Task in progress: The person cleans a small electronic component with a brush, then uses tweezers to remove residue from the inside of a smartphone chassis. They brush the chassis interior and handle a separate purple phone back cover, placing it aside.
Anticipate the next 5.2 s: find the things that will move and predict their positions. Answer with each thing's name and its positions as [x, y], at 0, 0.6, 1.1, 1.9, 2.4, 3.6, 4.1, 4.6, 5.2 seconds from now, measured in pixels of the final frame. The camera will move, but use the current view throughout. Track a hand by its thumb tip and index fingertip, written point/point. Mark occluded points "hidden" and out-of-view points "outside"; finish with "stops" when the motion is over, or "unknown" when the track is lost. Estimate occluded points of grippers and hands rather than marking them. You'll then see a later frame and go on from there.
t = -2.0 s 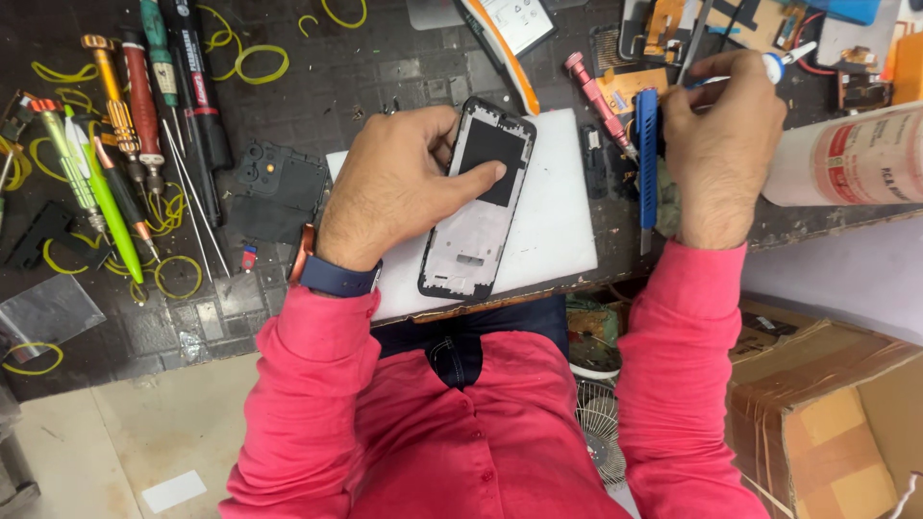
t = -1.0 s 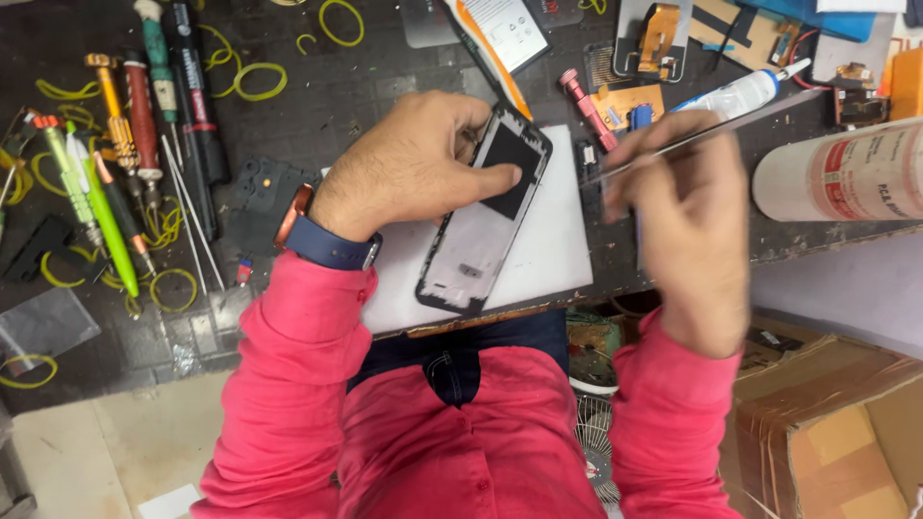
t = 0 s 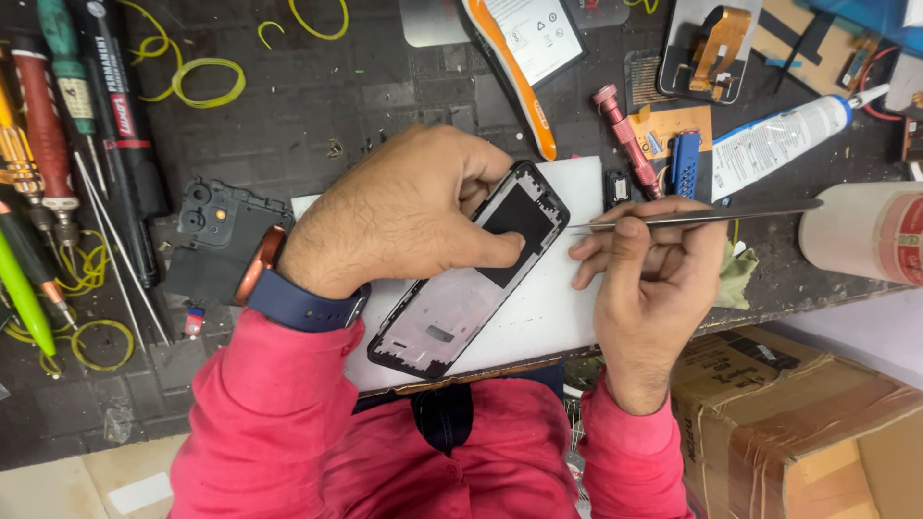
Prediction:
long metal tweezers: [692, 216] [639, 231] [673, 256] [646, 272] [625, 290] [590, 323] [699, 263] [666, 277] [662, 279]
right hand: [628, 216]/[645, 212] [612, 223]/[622, 224] [605, 236]/[615, 238] [577, 254]/[594, 257] [555, 269]/[570, 274] [520, 318]/[537, 311] [624, 240]/[638, 248] [606, 241]/[620, 238] [604, 237]/[615, 239]

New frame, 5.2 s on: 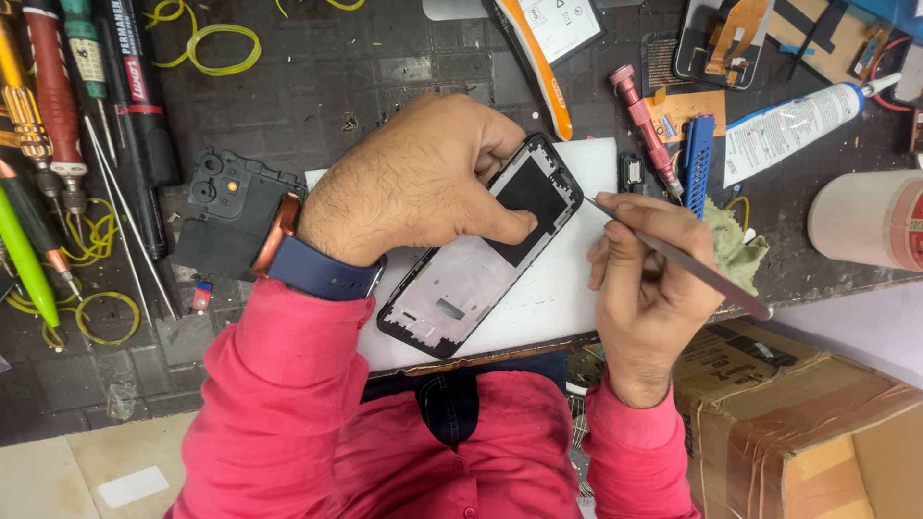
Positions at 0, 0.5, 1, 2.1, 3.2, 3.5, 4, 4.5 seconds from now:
black and silver smartphone chassis: [480, 247] [480, 247] [483, 248] [507, 221] [582, 270] [600, 237] [526, 156] [520, 154]
long metal tweezers: [678, 257] [682, 247] [680, 249] [772, 265] outside [888, 240] [675, 292] [640, 302]
left hand: [521, 230]/[494, 203] [525, 231]/[505, 200] [524, 230]/[495, 200] [544, 201]/[538, 174] [584, 279]/[613, 250] [576, 268]/[616, 221] [542, 189]/[557, 126] [531, 184]/[548, 117]
right hand: [619, 215]/[630, 217] [616, 214]/[626, 217] [615, 213]/[629, 217] [685, 237]/[703, 236] [757, 226]/[802, 245] [870, 253]/[800, 249] [620, 289]/[646, 277] [592, 289]/[616, 282]

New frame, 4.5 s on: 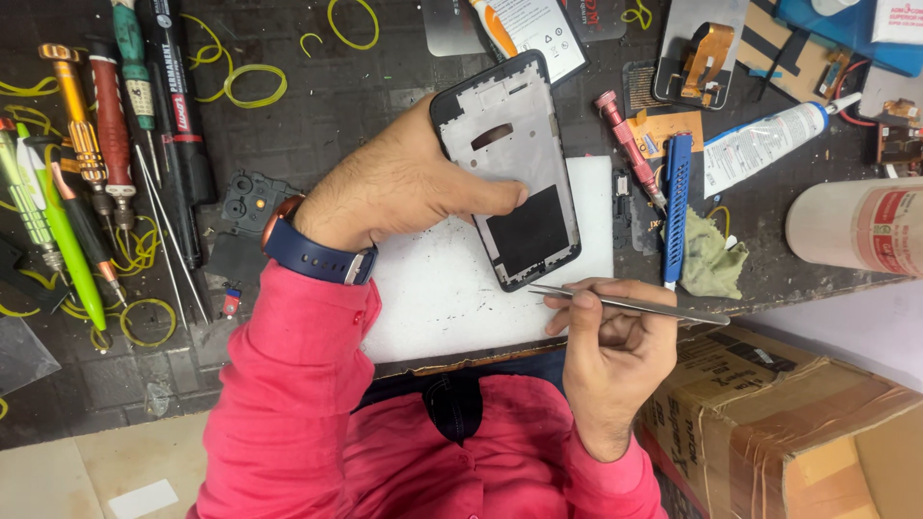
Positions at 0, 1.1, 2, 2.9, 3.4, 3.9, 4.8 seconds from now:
black and silver smartphone chassis: [509, 169] [508, 169] [510, 170] [501, 181] stops
long metal tweezers: [629, 303] [605, 282] [686, 288] [617, 232] [620, 238] stops
left hand: [519, 195]/[534, 136] [518, 192]/[530, 140] [516, 184]/[523, 167] [516, 194]/[506, 183] stops
right hand: [583, 292]/[606, 285] [551, 272]/[573, 267] [675, 280]/[665, 273] [577, 239]/[564, 241] stops

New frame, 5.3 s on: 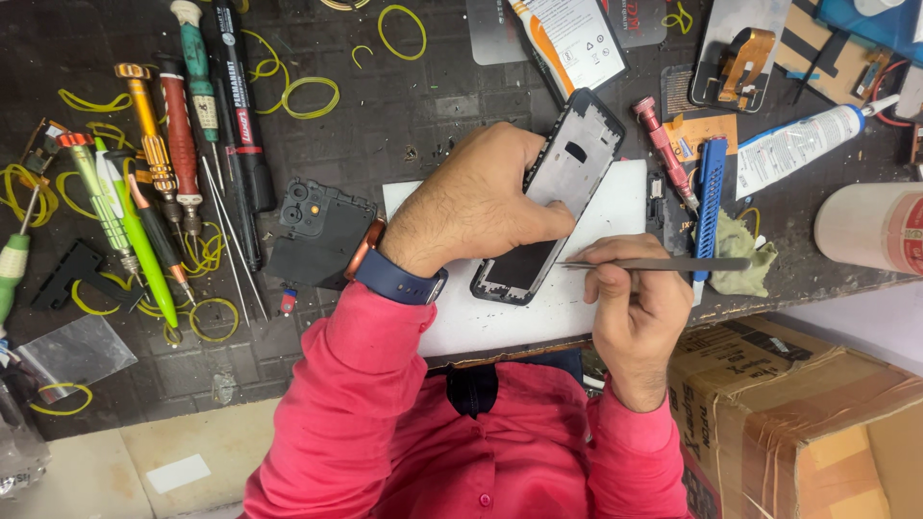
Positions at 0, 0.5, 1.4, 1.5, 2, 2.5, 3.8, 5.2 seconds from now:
black and silver smartphone chassis: [548, 198] [549, 199] [546, 200] [546, 203] [549, 200] [549, 199] [548, 199] [512, 251]
long metal tweezers: [655, 264] [651, 259] [647, 261] [640, 268] [647, 275] [633, 280] [605, 333] [714, 276]
left hand: [564, 215]/[555, 192] [564, 213]/[548, 195] [561, 216]/[541, 200] [562, 215]/[541, 199] [560, 217]/[538, 204] [563, 216]/[540, 201] [563, 214]/[549, 193] [546, 259]/[523, 229]
right hand: [604, 258]/[599, 255] [601, 255]/[596, 255] [597, 260]/[593, 261] [591, 265]/[590, 264] [588, 265]/[592, 266] [578, 273]/[582, 273] [567, 284]/[584, 275] [663, 268]/[658, 261]

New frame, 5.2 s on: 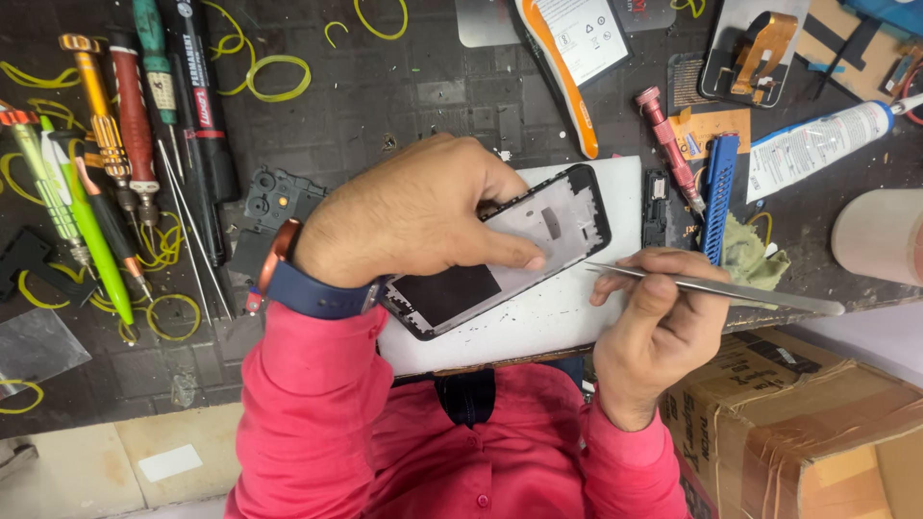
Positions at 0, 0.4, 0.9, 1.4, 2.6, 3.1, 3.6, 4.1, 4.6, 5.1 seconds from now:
long metal tweezers: [714, 287] [704, 269] [689, 271] [702, 262] [678, 267] [682, 281] [684, 269] [693, 275] [684, 277] [711, 329]
left hand: [531, 262]/[509, 228] [530, 269]/[556, 205] [521, 267]/[548, 206] [524, 266]/[552, 208] [516, 264]/[545, 207] [531, 263]/[566, 196] [524, 264]/[555, 203] [517, 265]/[548, 205] [521, 265]/[554, 203] [520, 267]/[556, 205]
right hand: [658, 277]/[654, 267] [663, 257]/[645, 259] [657, 255]/[642, 256] [646, 246]/[629, 254] [621, 253]/[613, 257] [626, 252]/[619, 257] [619, 253]/[612, 260] [629, 258]/[623, 258] [619, 254]/[615, 259] [643, 288]/[650, 280]

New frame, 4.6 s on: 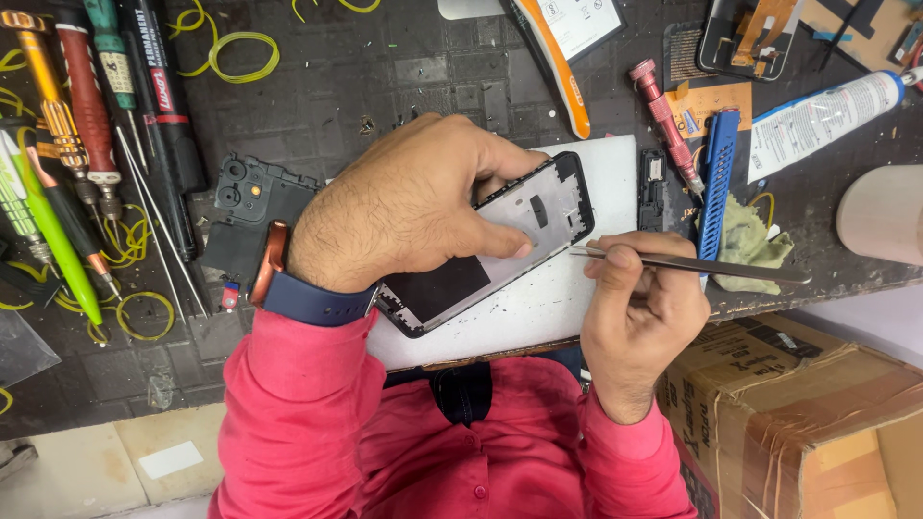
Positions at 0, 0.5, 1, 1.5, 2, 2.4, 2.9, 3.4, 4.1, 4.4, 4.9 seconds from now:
black and silver smartphone chassis: [485, 245] [484, 247] [482, 244] [489, 239] [482, 241] [494, 262] [530, 277] [594, 144] [528, 186] [517, 172] [510, 170]
long metal tweezers: [688, 264] [718, 319] [577, 281] [611, 255] [649, 227] [632, 170] [763, 154] [716, 139] [790, 177] [801, 236] [728, 250]
left hand: [517, 255]/[551, 188] [517, 256]/[553, 190] [525, 256]/[559, 187] [520, 250]/[552, 185] [522, 251]/[557, 184] [532, 275]/[572, 202] [506, 155]/[635, 161] [576, 330]/[659, 111] [538, 296]/[605, 182] [521, 283]/[591, 171] [513, 278]/[590, 166]
right hand: [619, 241]/[615, 246] [647, 276]/[653, 268] [584, 268]/[572, 243] [594, 266]/[574, 239] [636, 208]/[647, 172] [596, 175]/[603, 164] [697, 190]/[659, 202] [671, 176]/[612, 163] [749, 203]/[710, 209] [761, 234]/[733, 220] [683, 238]/[668, 238]

